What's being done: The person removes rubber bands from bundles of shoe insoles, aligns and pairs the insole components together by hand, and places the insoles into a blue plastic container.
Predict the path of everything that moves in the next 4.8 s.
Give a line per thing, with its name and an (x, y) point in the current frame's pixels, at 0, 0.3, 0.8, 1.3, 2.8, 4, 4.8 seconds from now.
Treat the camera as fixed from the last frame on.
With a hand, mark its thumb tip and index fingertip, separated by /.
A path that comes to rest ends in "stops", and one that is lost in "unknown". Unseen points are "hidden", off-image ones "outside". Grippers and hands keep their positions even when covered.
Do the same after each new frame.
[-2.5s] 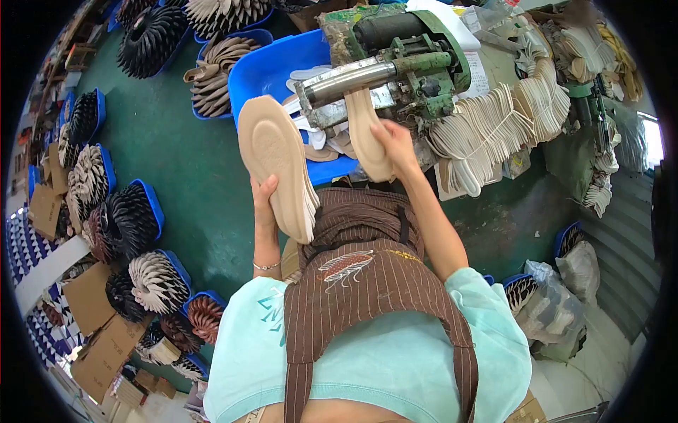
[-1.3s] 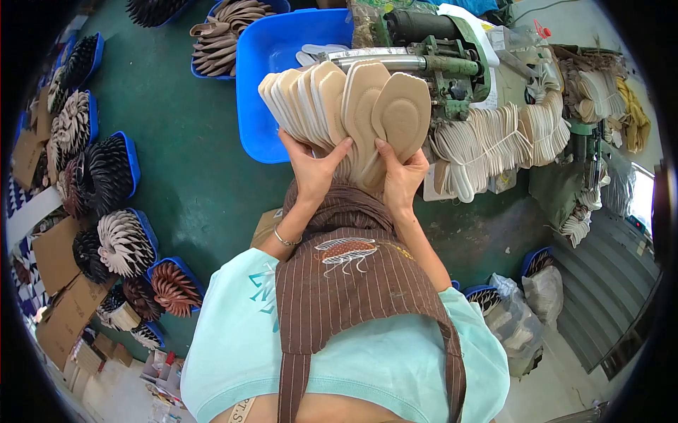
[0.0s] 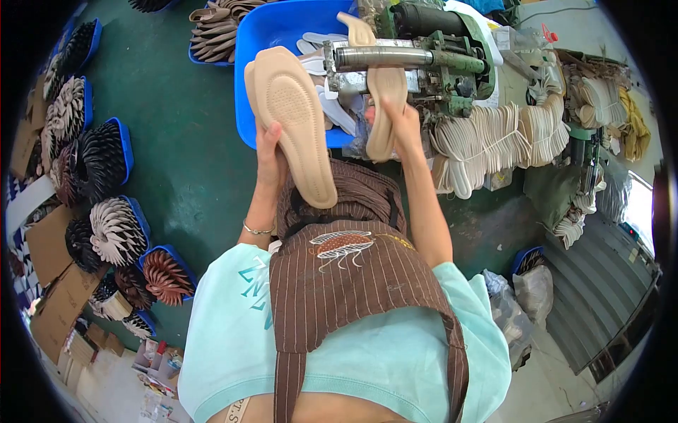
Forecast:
stack of beige insoles: (291, 122) (312, 116) (316, 112) (275, 115) (302, 120) (312, 134) (321, 121)
beige insole: hidden hidden (369, 115) (401, 111) hidden hidden hidden
beige insole: hidden hidden hidden hidden (376, 115) (385, 92) hidden
left hand: (271, 122)/(283, 106) (308, 126)/(284, 108) (332, 132)/(296, 102) (275, 123)/(274, 103) (328, 140)/(315, 115) (315, 148)/(318, 124) (343, 137)/(330, 121)
right hand: (384, 101)/(376, 103) (331, 134)/(347, 109) (360, 133)/(369, 113) (397, 126)/(402, 116) (373, 138)/(383, 118) (389, 99)/(381, 102) (346, 137)/(349, 129)

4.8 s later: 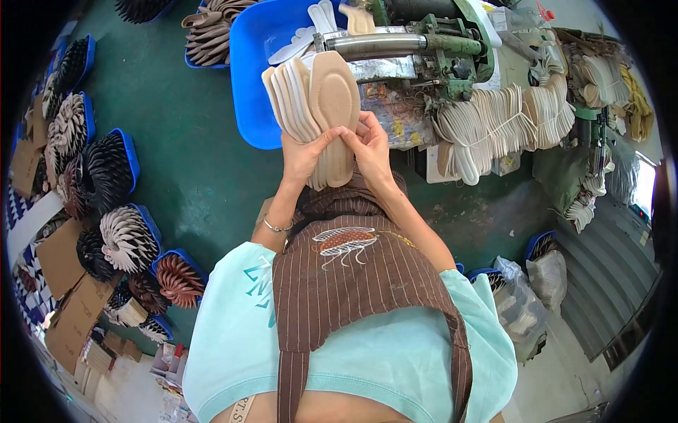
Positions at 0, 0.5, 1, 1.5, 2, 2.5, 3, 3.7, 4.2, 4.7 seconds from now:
stack of beige insoles: (316, 114) (315, 118) (321, 120) (286, 124) (307, 126) (323, 127) (328, 123) (315, 119) hidden hidden
beige insole: hidden hidden (377, 117) (401, 110) (384, 86) hidden hidden hidden hidden hidden
left hand: (338, 129)/(325, 113) (329, 137)/(321, 115) (342, 141)/(331, 113) (299, 134)/(292, 113) (317, 139)/(313, 117) (329, 132)/(337, 116) (329, 126)/(338, 120) (318, 114)/(331, 109) (324, 113)/(327, 101) (384, 136)/(365, 117)
right hand: (342, 129)/(344, 120) (357, 133)/(366, 121) (375, 137)/(384, 117) (401, 120)/(410, 106) (386, 92)/(379, 91) (386, 92)/(384, 85) (386, 99)/(381, 96) (386, 106)/(385, 109) (368, 93)/(365, 94) (456, 145)/(494, 122)

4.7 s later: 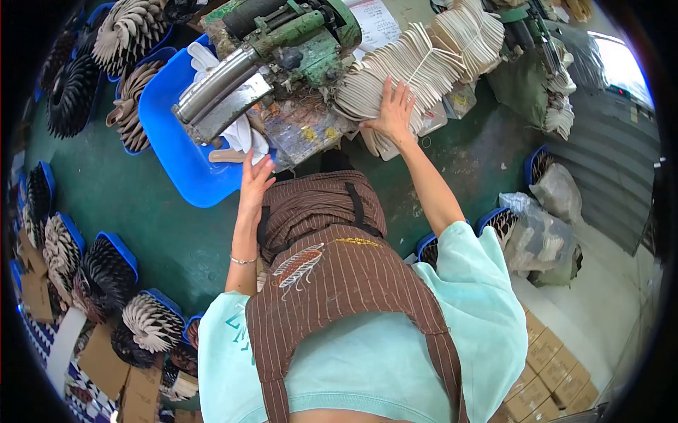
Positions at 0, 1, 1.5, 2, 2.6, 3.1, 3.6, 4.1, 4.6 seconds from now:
second stack of beige insoles: hidden (417, 85) (408, 79) (402, 83) (187, 186) (175, 193) (171, 182) (152, 201) (168, 203)
left hand: (268, 162)/(253, 150) (418, 95)/(397, 81) (398, 97)/(366, 97) (446, 121)/(377, 63) (197, 228)/(150, 180) (192, 208)/(142, 206) (178, 197)/(141, 192) (141, 212)/(130, 197) (161, 212)/(144, 205)
right hand: (365, 122)/(392, 78) (420, 78)/(435, 50) (468, 14)/(484, 21) (405, 117)/(466, 54) (225, 214)/(224, 156) (202, 199)/(200, 172) (204, 193)/(204, 169) (264, 141)/(263, 128) (242, 126)/(246, 119)

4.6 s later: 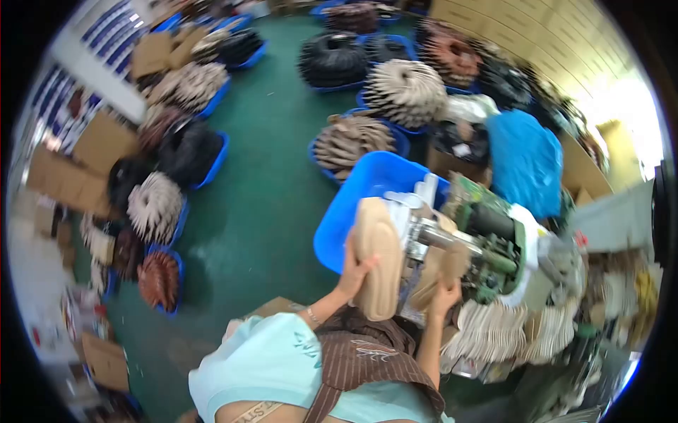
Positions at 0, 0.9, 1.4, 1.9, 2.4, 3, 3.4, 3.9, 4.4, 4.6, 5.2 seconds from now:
second stack of beige insoles: (377, 257) (390, 262) (380, 264) (366, 265) (383, 274) (378, 277) (380, 282) (384, 282) (376, 276) (368, 274) (387, 281)
left hand: (374, 256)/(356, 229) (391, 273)/(362, 234) (385, 271)/(375, 238) (362, 267)/(371, 254) (387, 283)/(386, 264) (386, 282)/(390, 265) (388, 288)/(393, 267) (395, 292)/(393, 265) (384, 281)/(390, 270) (371, 274)/(379, 266) (391, 289)/(395, 274)
right hand: (437, 277)/(441, 276) (394, 286)/(414, 267) (428, 293)/(439, 281) (428, 284)/(429, 280) (391, 289)/(400, 279) (419, 305)/(436, 295) (422, 289)/(431, 281) (400, 290)/(405, 278) (413, 299)/(427, 293) (422, 300)/(428, 299) (430, 276)/(426, 273)

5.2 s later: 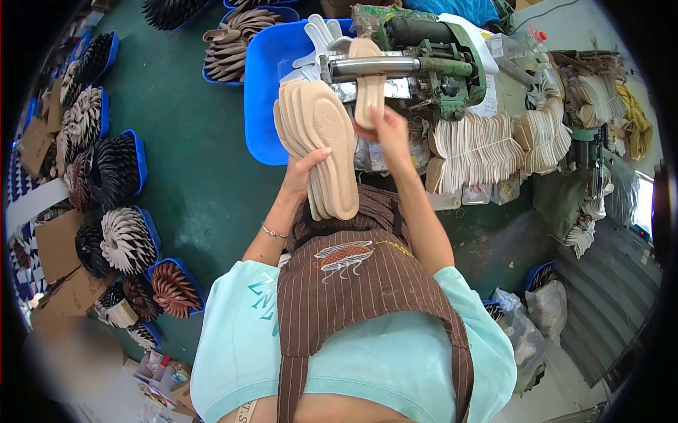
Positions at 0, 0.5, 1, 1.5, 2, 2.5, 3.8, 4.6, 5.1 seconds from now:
second stack of beige insoles: (318, 143) (302, 140) (304, 143) (311, 146) (317, 152) (315, 135) (317, 145) (292, 138) hidden
left hand: (325, 150)/(324, 131) (320, 139)/(320, 125) (308, 142)/(308, 128) (317, 139)/(325, 133) (328, 139)/(327, 132) (339, 138)/(331, 126) (325, 130)/(326, 123) (300, 119)/(310, 118) (294, 116)/(295, 104)
right hand: (368, 112)/(363, 112) (377, 144)/(381, 130) (383, 127)/(383, 120) (387, 121)/(391, 118) (372, 133)/(378, 132) (360, 150)/(361, 147) (361, 122)/(358, 122) (385, 125)/(386, 129) (373, 116)/(372, 120)

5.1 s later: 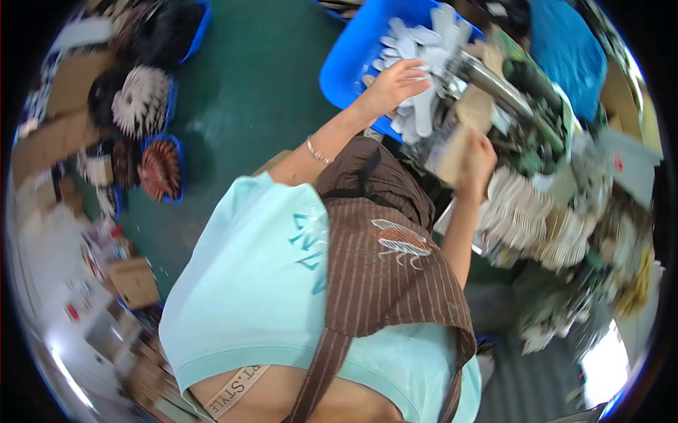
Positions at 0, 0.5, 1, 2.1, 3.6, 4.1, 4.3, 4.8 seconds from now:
left hand: (426, 80)/(426, 70) (121, 300)/(129, 290) (150, 388)/(141, 377) (494, 383)/(493, 379) (424, 189)/(430, 176) (516, 246)/(527, 235) (522, 243)/(534, 233) (518, 239)/(530, 231)
right hand: (472, 128)/(467, 130) (583, 296)/(576, 297) (616, 310)/(612, 313) (450, 187)/(445, 184) (513, 234)/(519, 233) (529, 236)/(553, 236) (525, 239)/(550, 235) (525, 238)/(547, 230)

